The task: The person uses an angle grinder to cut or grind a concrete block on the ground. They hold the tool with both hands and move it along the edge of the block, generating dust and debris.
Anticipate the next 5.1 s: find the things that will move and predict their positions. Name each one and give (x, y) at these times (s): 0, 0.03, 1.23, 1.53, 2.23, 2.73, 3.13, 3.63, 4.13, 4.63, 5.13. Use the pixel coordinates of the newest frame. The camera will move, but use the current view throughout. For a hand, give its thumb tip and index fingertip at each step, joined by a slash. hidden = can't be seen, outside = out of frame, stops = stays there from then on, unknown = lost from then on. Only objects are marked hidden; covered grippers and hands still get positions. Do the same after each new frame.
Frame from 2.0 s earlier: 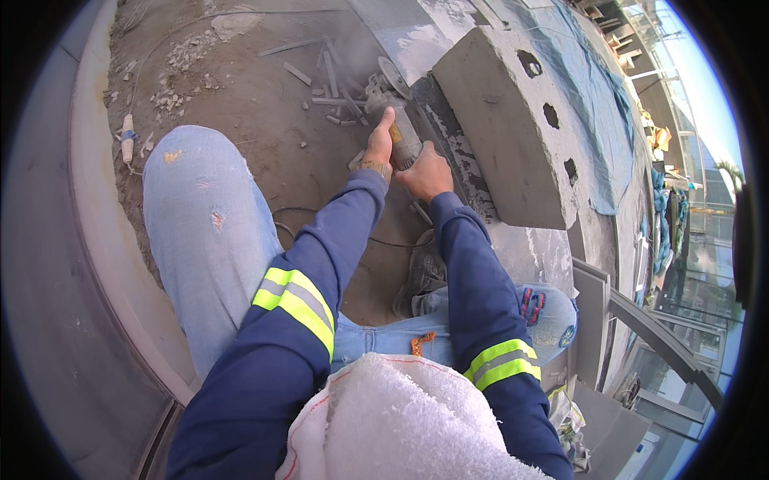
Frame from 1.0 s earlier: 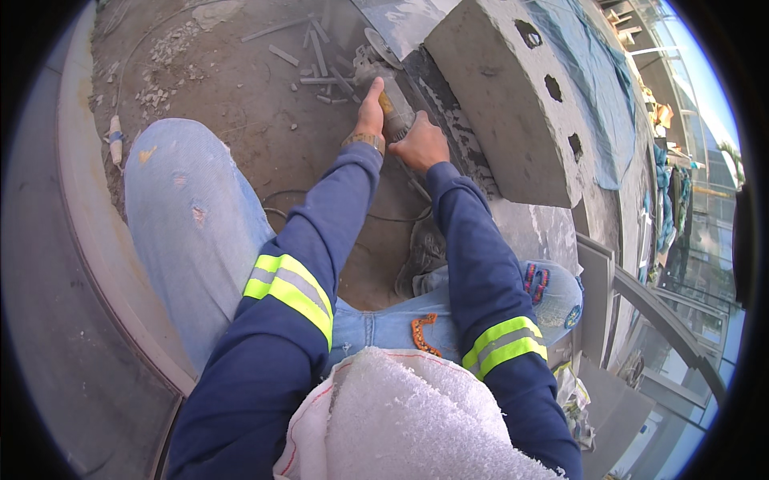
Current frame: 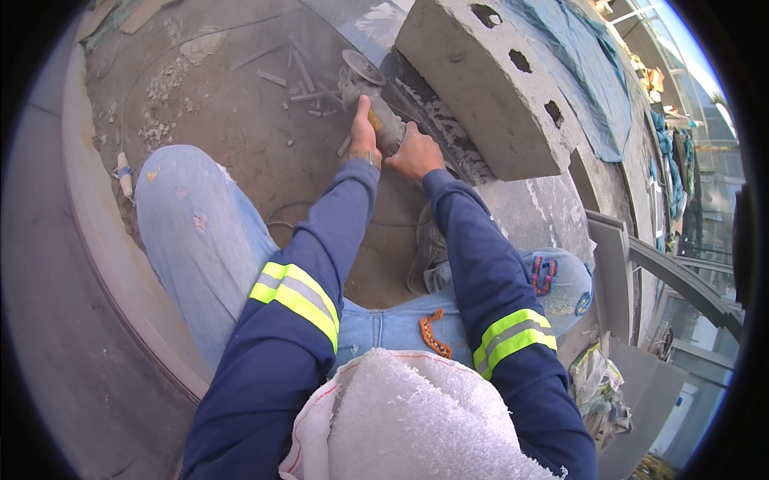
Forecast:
left hand: (359, 94)/(384, 105) (359, 94)/(384, 105) (361, 92)/(385, 100) (363, 92)/(386, 100) (373, 91)/(389, 101) (363, 93)/(382, 102) (365, 91)/(382, 99) (364, 85)/(381, 95) stops

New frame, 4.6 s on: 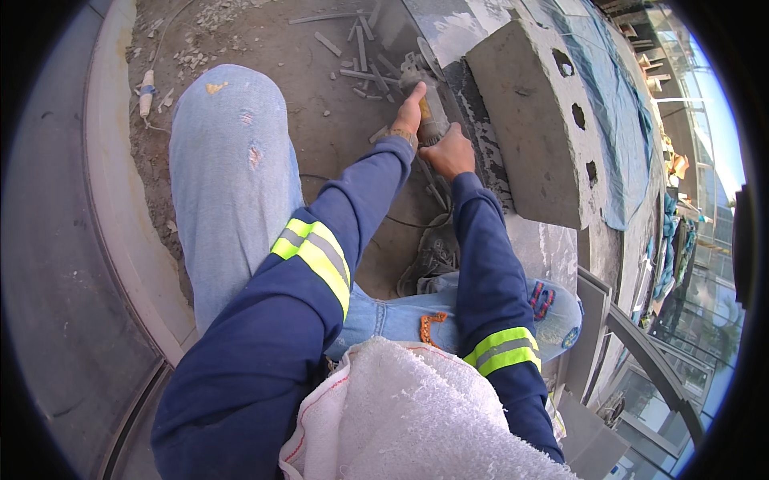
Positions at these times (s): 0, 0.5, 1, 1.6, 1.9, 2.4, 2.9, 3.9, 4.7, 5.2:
dusty angle grinder: (428, 98) (427, 99) (428, 108) (429, 111) (428, 111) (427, 110) (428, 101) (428, 106) (430, 112) (431, 116)
left hand: (418, 81)/(429, 94) (415, 85)/(429, 97) (416, 91)/(432, 105) (415, 95)/(431, 108) (415, 97)/(431, 110) (421, 98)/(437, 110) (415, 88)/(429, 101) (417, 90)/(431, 103) (419, 96)/(433, 110) (418, 99)/(433, 114)
right hand: (421, 150)/(451, 132) (422, 152)/(452, 135) (424, 161)/(452, 145) (425, 167)/(453, 149) unknown

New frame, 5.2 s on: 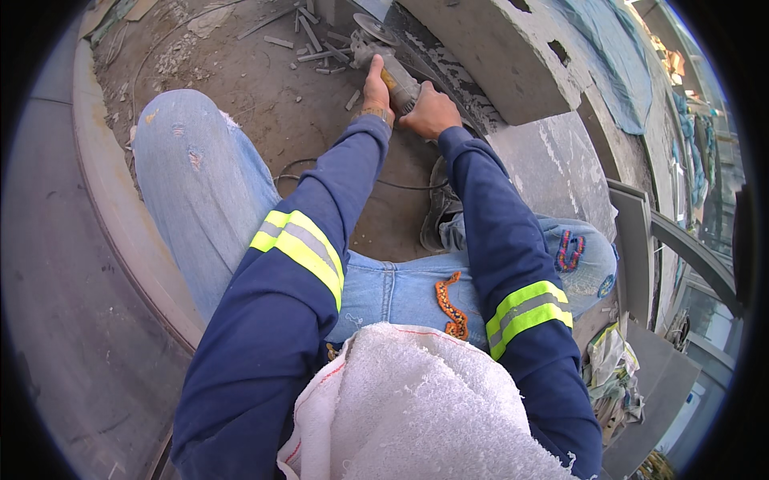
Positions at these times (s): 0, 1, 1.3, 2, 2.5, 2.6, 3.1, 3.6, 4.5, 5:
right hand: (402, 120)/(425, 95) (401, 117)/(424, 91) (398, 113)/(421, 88) (394, 106)/(418, 82) (395, 106)/(417, 83) (396, 106)/(419, 84) (398, 110)/(418, 86) (400, 114)/(419, 90) stops

